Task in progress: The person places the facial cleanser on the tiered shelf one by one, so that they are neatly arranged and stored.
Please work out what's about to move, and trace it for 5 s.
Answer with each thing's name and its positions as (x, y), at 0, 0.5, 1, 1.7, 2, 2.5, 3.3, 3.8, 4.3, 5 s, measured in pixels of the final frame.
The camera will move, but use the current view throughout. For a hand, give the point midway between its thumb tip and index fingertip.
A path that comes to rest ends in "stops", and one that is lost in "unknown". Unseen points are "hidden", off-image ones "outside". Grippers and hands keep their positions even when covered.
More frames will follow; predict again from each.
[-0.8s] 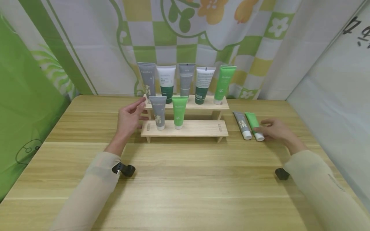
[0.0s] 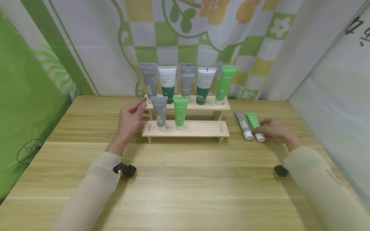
small green cleanser tube: (255, 126) (258, 122) (254, 113) (229, 108) (218, 108) (204, 109) (201, 111) stops
right hand: (257, 128) (260, 124) (254, 116) (230, 113) (219, 113) (206, 114) (203, 115) (202, 116) (202, 117) (231, 117)

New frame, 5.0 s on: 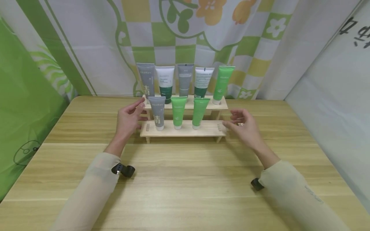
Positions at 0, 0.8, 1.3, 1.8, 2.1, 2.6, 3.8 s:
small gray cleanser tube: (241, 125) (241, 125) (241, 125) (242, 125) (242, 124) (247, 115) hidden
right hand: (229, 117) (246, 121) (244, 123) (243, 124) (244, 123) (247, 117) unknown

